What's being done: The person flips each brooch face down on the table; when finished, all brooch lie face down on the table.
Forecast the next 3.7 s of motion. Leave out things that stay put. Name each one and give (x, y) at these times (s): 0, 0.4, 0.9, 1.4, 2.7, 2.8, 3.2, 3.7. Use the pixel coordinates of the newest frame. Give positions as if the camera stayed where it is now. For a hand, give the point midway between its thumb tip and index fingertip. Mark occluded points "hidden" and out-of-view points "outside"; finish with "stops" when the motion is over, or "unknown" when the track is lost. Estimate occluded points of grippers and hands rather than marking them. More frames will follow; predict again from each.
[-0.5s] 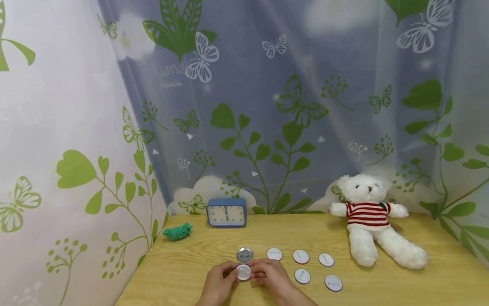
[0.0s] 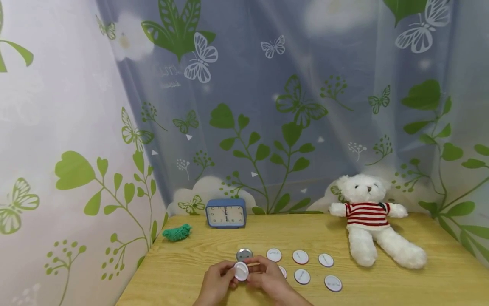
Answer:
right hand: (245, 264) (247, 261) (247, 264) (249, 264) (254, 263) stops

